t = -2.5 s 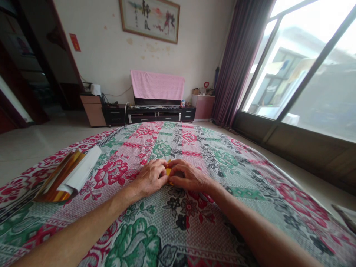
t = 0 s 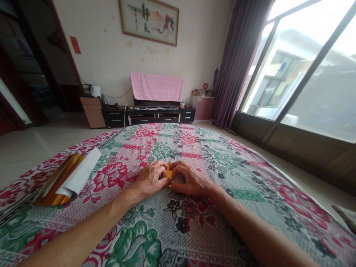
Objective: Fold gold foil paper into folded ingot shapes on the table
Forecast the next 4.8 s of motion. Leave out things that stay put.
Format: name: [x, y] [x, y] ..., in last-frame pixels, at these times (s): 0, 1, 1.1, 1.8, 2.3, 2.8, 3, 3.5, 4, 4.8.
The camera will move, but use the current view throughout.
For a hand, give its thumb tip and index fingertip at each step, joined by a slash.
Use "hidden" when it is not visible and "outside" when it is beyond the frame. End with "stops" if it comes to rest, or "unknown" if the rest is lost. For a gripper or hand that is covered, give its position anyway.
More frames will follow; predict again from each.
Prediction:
left hand: [170, 179]/[166, 181] [168, 177]/[167, 178] [168, 178]/[166, 178] [164, 174]/[166, 179] [163, 177]/[164, 179] stops
right hand: [173, 187]/[172, 179] [171, 185]/[170, 186] [171, 184]/[170, 186] [171, 187]/[168, 184] [171, 186]/[168, 184] [171, 186]/[169, 182] [173, 187]/[169, 176] [172, 188]/[168, 186] stops

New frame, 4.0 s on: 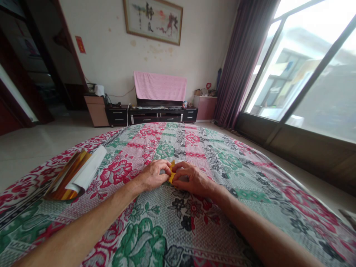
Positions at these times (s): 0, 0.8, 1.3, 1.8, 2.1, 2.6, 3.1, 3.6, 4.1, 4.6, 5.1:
right hand: [174, 184]/[173, 183] [174, 184]/[172, 183] [174, 184]/[168, 184] [180, 184]/[172, 189] [186, 180]/[178, 190] [185, 170]/[173, 168] [184, 171]/[179, 167] [184, 170]/[181, 166] [184, 173]/[177, 170] [182, 175]/[174, 175] [178, 184]/[172, 182]

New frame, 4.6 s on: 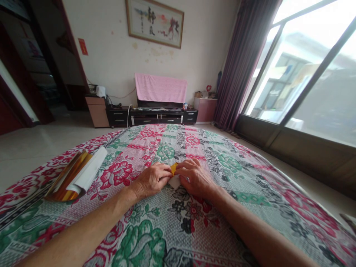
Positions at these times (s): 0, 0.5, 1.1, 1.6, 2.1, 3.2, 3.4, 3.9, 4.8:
right hand: [182, 177]/[174, 177] [178, 186]/[172, 184] [182, 186]/[175, 185] [180, 188]/[172, 181] [178, 181]/[173, 180] [176, 178]/[177, 181] [176, 177]/[178, 181] stops

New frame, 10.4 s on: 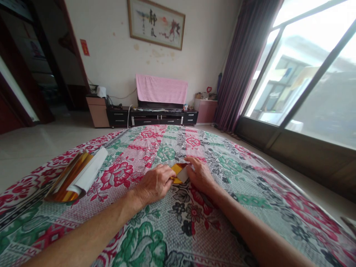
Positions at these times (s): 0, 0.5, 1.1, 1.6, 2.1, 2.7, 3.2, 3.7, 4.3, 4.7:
left hand: [172, 179]/[175, 180] [175, 183]/[174, 183] [170, 175]/[173, 173] [174, 176]/[174, 176] [172, 180]/[173, 182] [175, 187]/[178, 190] [175, 181]/[176, 186] [175, 179]/[174, 184] stops
right hand: [189, 167]/[183, 160] [189, 163]/[185, 163] [186, 167]/[187, 165] [180, 169]/[178, 169] [187, 178]/[182, 181] [186, 181]/[181, 184] stops

